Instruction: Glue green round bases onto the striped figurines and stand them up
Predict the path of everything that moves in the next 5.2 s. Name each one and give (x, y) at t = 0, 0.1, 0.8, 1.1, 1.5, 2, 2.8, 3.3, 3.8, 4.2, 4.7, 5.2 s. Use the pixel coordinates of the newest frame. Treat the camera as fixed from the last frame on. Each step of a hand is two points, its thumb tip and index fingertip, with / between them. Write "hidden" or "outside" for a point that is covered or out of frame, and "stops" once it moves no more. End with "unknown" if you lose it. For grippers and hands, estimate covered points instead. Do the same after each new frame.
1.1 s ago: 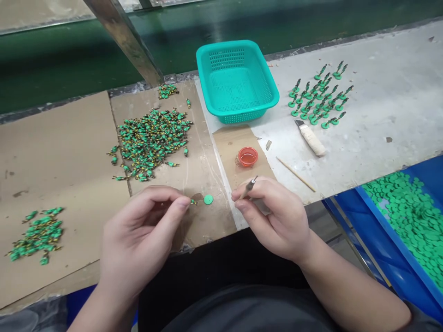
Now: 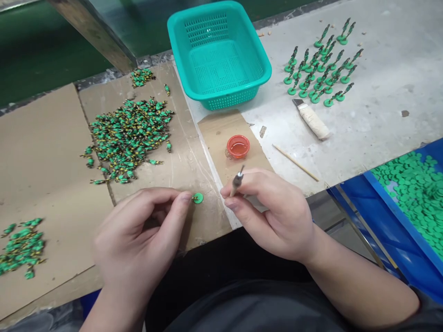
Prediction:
wooden glue applicator stick: (235, 188) (235, 189) (216, 175) (185, 150) (188, 158) (180, 159) (195, 161) (205, 163) (198, 168) (176, 178) (233, 196) (262, 185)
green round base: (198, 197) (198, 197) (198, 197) (198, 197) (198, 197) (198, 197) (198, 197) (198, 197) (198, 197) (198, 197) (198, 197) (196, 216)
green striped figurine: (192, 197) (194, 199) hidden hidden hidden hidden hidden hidden hidden hidden (199, 201) (189, 218)
right hand: (226, 206)/(222, 204) (226, 206)/(222, 204) (222, 195)/(214, 199) (197, 166)/(195, 190) (194, 178)/(197, 195) (195, 174)/(189, 195) unknown

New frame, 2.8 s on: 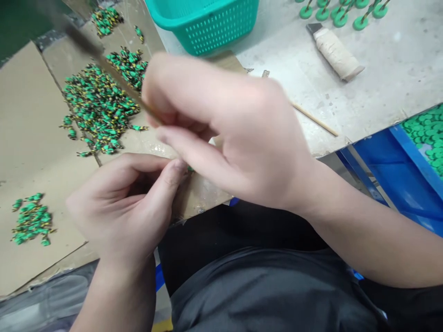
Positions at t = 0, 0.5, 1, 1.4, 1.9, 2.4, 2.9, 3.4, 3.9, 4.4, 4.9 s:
wooden glue applicator stick: (155, 91) (168, 91) (162, 104) (135, 122) hidden (258, 125) (254, 151) (310, 183) (408, 186) (419, 180) (326, 223)
green round base: (191, 166) (191, 166) (191, 166) (191, 166) (191, 166) (186, 182) (179, 211) (255, 50) hidden hidden hidden
green striped figurine: hidden hidden hidden hidden (188, 166) (171, 181) (134, 213) hidden hidden hidden hidden

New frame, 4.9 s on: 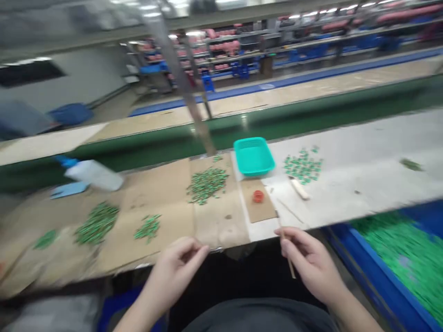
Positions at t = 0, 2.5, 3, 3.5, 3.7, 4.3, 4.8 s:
wooden glue applicator stick: (285, 245) hidden hidden hidden (272, 206) (229, 195) (231, 185)
handful of green round bases: hidden hidden hidden (392, 211) (278, 210) (222, 206) (224, 209)
right hand: (279, 238)/(274, 234) (380, 200)/(388, 198) (387, 220)/(395, 218) (379, 205)/(374, 216) (268, 209)/(271, 219) (218, 213)/(224, 204) (229, 196)/(223, 197)

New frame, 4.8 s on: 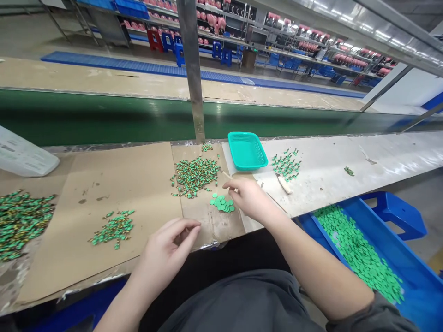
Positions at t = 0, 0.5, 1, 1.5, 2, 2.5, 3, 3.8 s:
wooden glue applicator stick: (231, 179) (255, 205) (234, 198) (242, 201) (258, 203) (266, 206) (267, 210) (277, 221)
left hand: (197, 227)/(198, 232) (225, 208)/(226, 210) (225, 214)/(224, 218) (226, 208)/(226, 209) (233, 208)/(229, 210) (228, 207)/(231, 206) (237, 213)/(238, 212) (229, 217)/(228, 216)
right hand: (229, 190)/(221, 190) (250, 220)/(243, 219) (232, 212)/(231, 214) (240, 217)/(235, 216) (253, 217)/(249, 219) (263, 219)/(258, 224) (264, 223)/(259, 227) (273, 236)/(268, 239)

